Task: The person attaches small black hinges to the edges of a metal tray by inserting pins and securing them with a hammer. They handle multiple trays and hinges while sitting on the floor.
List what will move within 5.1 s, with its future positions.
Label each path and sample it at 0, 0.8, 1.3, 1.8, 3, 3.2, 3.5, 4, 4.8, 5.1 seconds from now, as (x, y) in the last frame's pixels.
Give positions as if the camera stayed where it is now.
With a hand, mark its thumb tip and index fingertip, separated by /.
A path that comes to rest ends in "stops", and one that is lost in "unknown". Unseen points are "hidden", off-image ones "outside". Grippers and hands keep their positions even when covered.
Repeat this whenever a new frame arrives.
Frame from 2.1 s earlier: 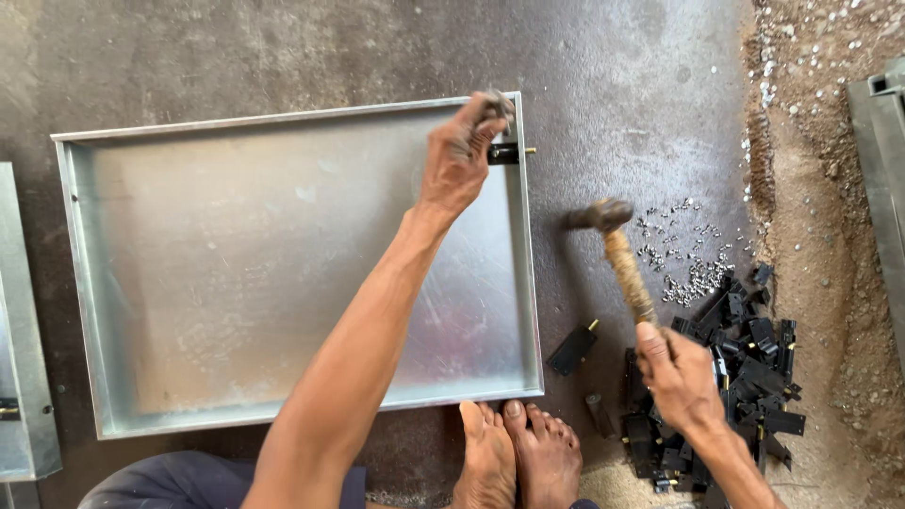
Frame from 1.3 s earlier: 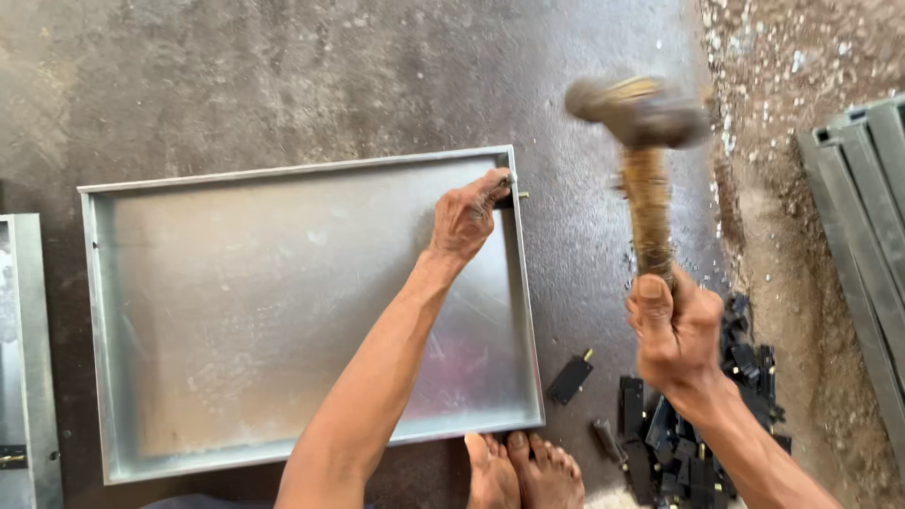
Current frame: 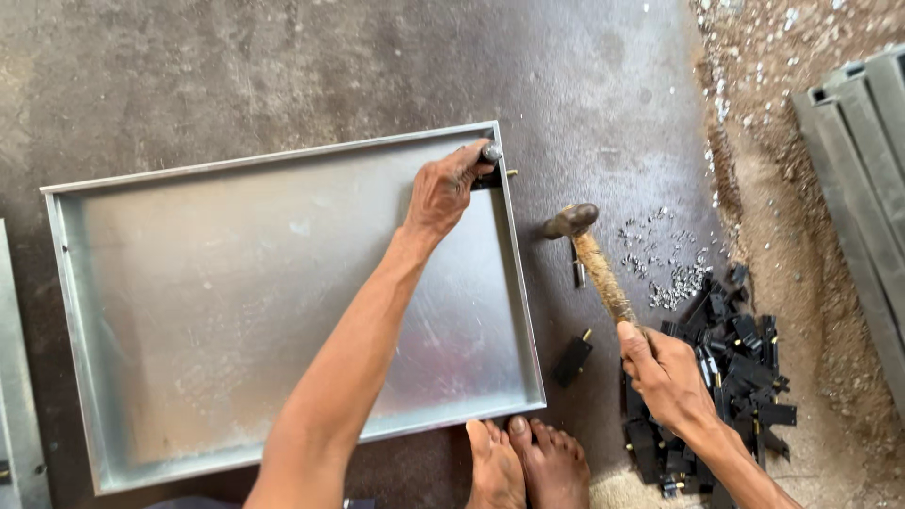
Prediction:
shallow galvanized metal tray: (294, 304) (294, 304) (294, 304) (294, 304) (308, 330) (271, 365) (251, 314) (322, 331) (308, 293) (322, 300)
wooden-handled hammer: (601, 276) (816, 202) (677, 376) (646, 403) (646, 403) (646, 403) (648, 408) (653, 418) (624, 291) (550, 247)
black hinge with brass pin: (488, 178) (488, 178) (488, 178) (485, 182) (474, 192) (471, 170) (478, 143) (483, 168) (483, 168) (491, 170)
thick dark steel punch: (489, 154) (490, 162) (537, 228) (618, 241) stops
small gray metal tool: hidden hidden hidden (435, 194) (379, 436) (329, 465) (354, 461) (387, 456) hidden hidden
left hand: (483, 164)/(486, 136) (484, 170)/(491, 144) (513, 220)/(517, 203) (456, 199)/(450, 180) (408, 441)/(392, 440) (375, 454)/(367, 456) (269, 326)/(244, 344) (420, 448)/(404, 453) (416, 197)/(398, 164) (467, 166)/(436, 110)
right hand: (627, 329)/(633, 366) (607, 271)/(610, 294) (709, 427)/(711, 407) (640, 256)/(652, 239) (660, 294)/(670, 295) (590, 285)/(600, 274) (475, 214)/(475, 209) (636, 425)/(659, 388) (645, 369)/(658, 340) (571, 309)/(568, 328)

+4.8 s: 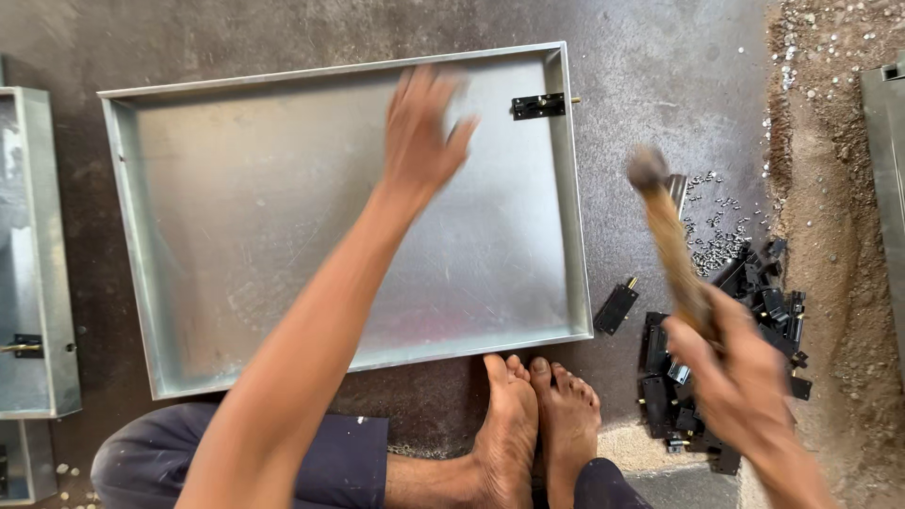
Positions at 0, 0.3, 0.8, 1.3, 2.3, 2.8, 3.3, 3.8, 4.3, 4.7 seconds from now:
shallow galvanized metal tray: (351, 219) (357, 231) (353, 228) (353, 231) (349, 239) (368, 242) (364, 249) (361, 235) outside (229, 135)
wooden-handled hammer: (674, 254) (603, 200) (606, 197) (600, 193) (575, 201) (596, 192) (639, 242) (661, 192) (704, 266) (704, 266)
black hinge with brass pin: (539, 106) (545, 117) (545, 122) (545, 121) (540, 123) (542, 126) (546, 123) (530, 115) (283, 166) outside
left hand: (473, 131)/(461, 93) (523, 109)/(498, 43) (523, 117)/(485, 72) (522, 114)/(487, 64) (520, 119)/(495, 44) (524, 120)/(502, 47) (533, 114)/(516, 47) (481, 295)/(468, 277) outside (217, 337)/(210, 285)
right hand: (686, 332)/(698, 308) (618, 266)/(607, 287) (624, 263)/(617, 302) (618, 261)/(612, 299) (610, 258)/(608, 291) (630, 260)/(612, 293) (657, 302)/(646, 330) (697, 259)/(714, 247) (560, 271)/(595, 215) (457, 263)/(457, 254)

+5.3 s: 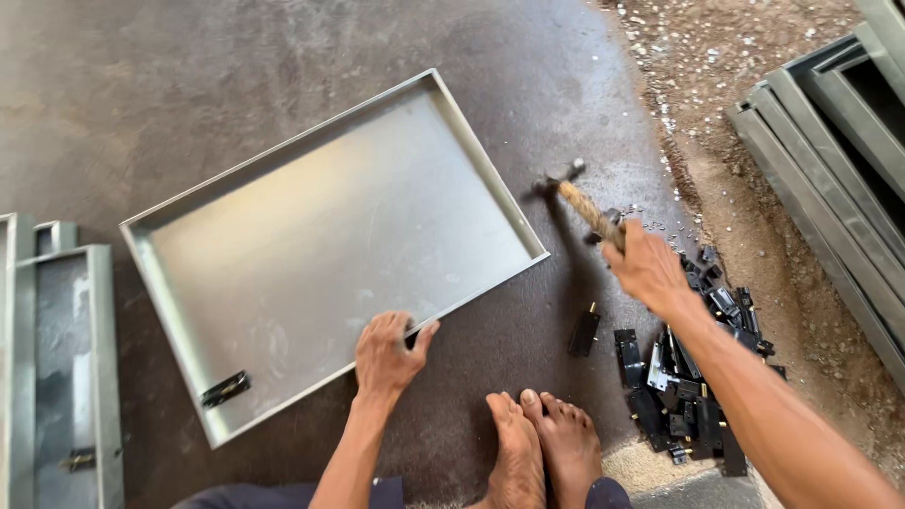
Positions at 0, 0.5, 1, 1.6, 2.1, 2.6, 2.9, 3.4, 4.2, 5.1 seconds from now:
wooden-handled hammer: (597, 222) (556, 310) (601, 306) (630, 391) (630, 391) (630, 391) (630, 391) (630, 391) (606, 372) (547, 302)
black hinge with brass pin: (225, 389) (237, 394) (235, 391) (230, 365) (208, 381) stops
black hinge with brass pin: hidden hidden hidden hidden (523, 328) (436, 308) (441, 294) (464, 273) (486, 265) (484, 272)
small gray metal tool: (410, 332) (414, 338) (466, 303) (498, 345) (480, 349) (399, 328) (411, 314) (435, 296) (457, 290) (471, 286)
left hand: (435, 326)/(408, 330) (441, 333)/(406, 339) (491, 304)/(465, 301) (526, 346)/(516, 344) (512, 349)/(506, 338) (420, 326)/(418, 311) (424, 311)/(428, 303) (457, 293)/(451, 277) (480, 276)/(468, 277) (482, 281)/(473, 281)
right hand: (605, 245)/(621, 245) (570, 357)/(573, 320) (623, 332)/(601, 334) (692, 337)/(711, 308) (634, 319)/(633, 310) (650, 275)/(654, 275) (610, 270)/(605, 264) (500, 268)/(494, 243) (568, 355)/(584, 323) (565, 334)/(577, 356)

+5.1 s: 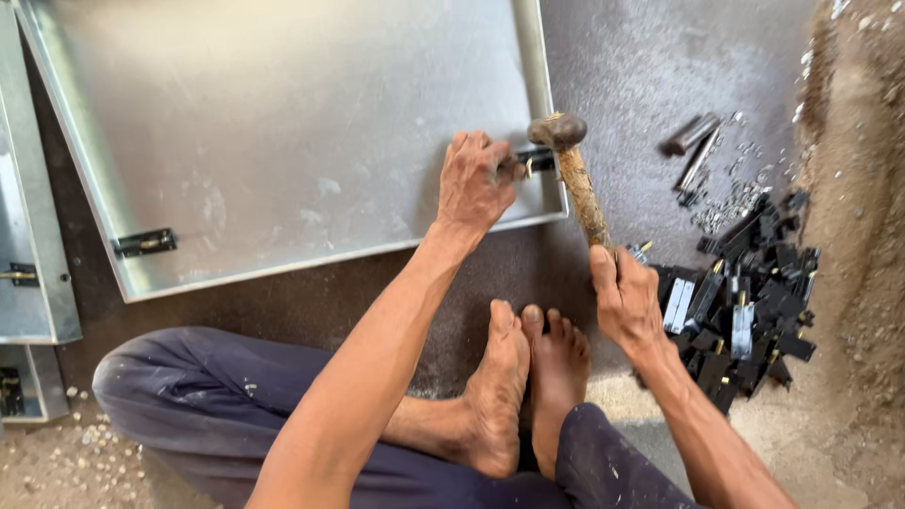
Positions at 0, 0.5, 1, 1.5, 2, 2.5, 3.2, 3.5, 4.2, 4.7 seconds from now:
wooden-handled hammer: (584, 202) (659, 265) (666, 320) (646, 286) (678, 204) (656, 243) (664, 280) (647, 262) (662, 256) (655, 217)
black hinge with brass pin: (534, 160) (546, 156) (554, 159) stops
thin steel punch rod: (699, 158) (699, 158) (736, 113) (549, 118) (553, 136) (521, 114) (597, 259) stops
thick dark steel punch: (690, 134) (690, 134) (690, 134) (690, 134) (690, 134) (690, 134) (539, 72) (531, 128) (556, 136) (552, 131)
left hand: (521, 165)/(510, 162) (545, 162)/(552, 139) (723, 160)/(709, 159) (562, 130)/(574, 109) (544, 144)/(564, 121) (542, 135)/(546, 121) (536, 93)/(535, 68) (534, 138)/(535, 113) (549, 150)/(562, 123) (544, 145)/(558, 118)
right hand: (606, 254)/(606, 277) (668, 316)/(649, 345) (676, 373)/(656, 400) (660, 340)/(647, 373) (694, 276)/(676, 298) (673, 295)/(666, 317) (679, 331)/(673, 360) (660, 319)/(663, 354) (676, 319)/(656, 342) (672, 288)/(640, 312)

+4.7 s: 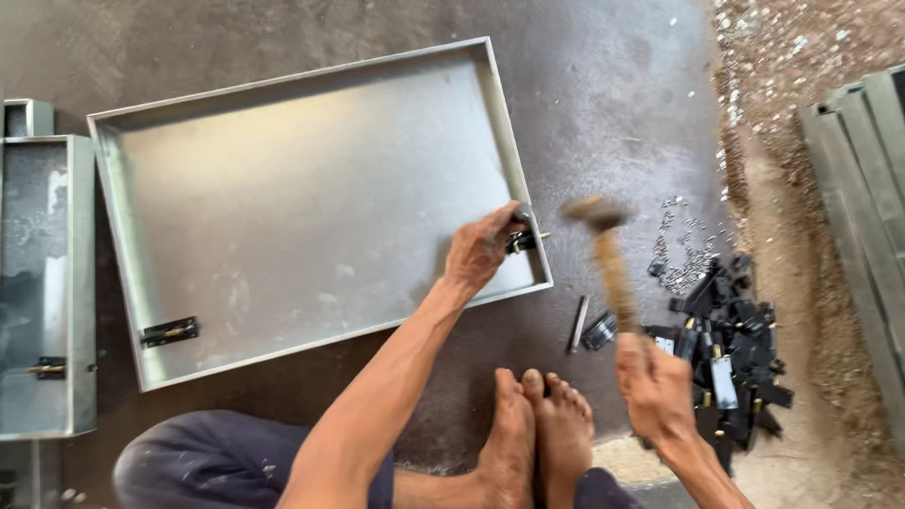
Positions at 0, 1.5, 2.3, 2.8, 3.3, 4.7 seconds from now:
wooden-handled hammer: (614, 280) (681, 396) (674, 381) (599, 318) (581, 308) (578, 297)
thick dark steel punch: (518, 216) (635, 427) (635, 427) (635, 427) hidden hidden
small gray metal tool: hidden (454, 319) (470, 309) hidden hidden (472, 258)
left hand: (511, 227)/(519, 205) (486, 321)/(464, 304) (485, 303)/(475, 293) (484, 304)/(478, 296) (487, 303)/(480, 297) (493, 271)/(481, 263)
right hand: (641, 342)/(618, 368) (673, 300)/(671, 287) (671, 423)/(707, 399) (624, 379)/(626, 381) (595, 369)/(599, 399) (595, 357)/(599, 387)

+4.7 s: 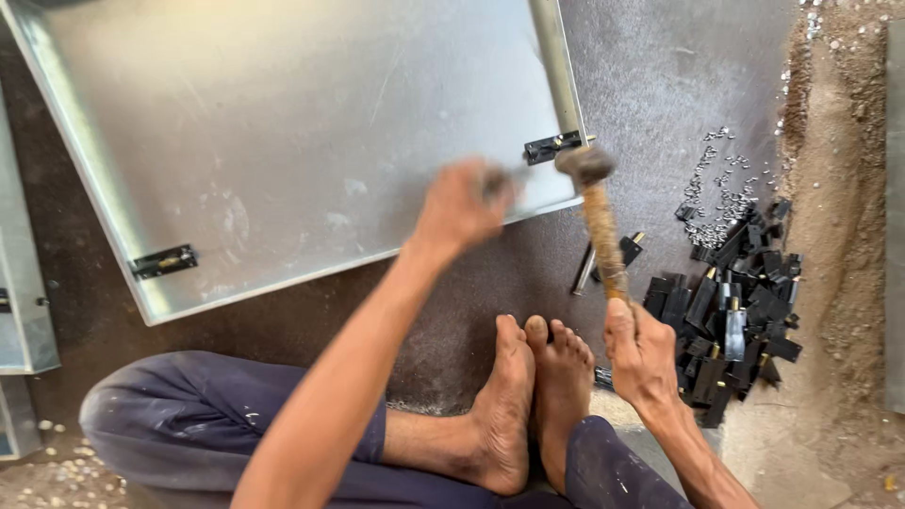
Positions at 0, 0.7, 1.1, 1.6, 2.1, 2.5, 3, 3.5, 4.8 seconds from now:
shallow galvanized metal tray: (311, 110) (311, 110) (311, 110) (311, 110) (328, 174) (141, 154) outside outside outside
wooden-handled hammer: (605, 238) (622, 219) (713, 218) (669, 198) (618, 248) stops
black hinge with brass pin: (164, 262) (164, 262) (164, 262) (164, 262) (39, 378) outside outside outside hidden
black hinge with brass pin: (553, 147) (555, 150) (566, 143) (570, 132) (510, 249) (332, 491) outside outside hidden
left hand: (516, 201)/(502, 191) (518, 142)/(510, 130) (518, 140)/(513, 125) (564, 129)/(525, 116) (333, 326)/(345, 310) (101, 500)/outside outside (104, 325)/(134, 338) (862, 495)/(827, 482)
right hand: (618, 303)/(613, 332) (657, 307)/(635, 328) (676, 295)/(648, 301) (672, 253)/(690, 265) (493, 272)/(497, 245) (376, 353)/(367, 326) (285, 439)/(262, 424) (432, 377)/(422, 363) outside

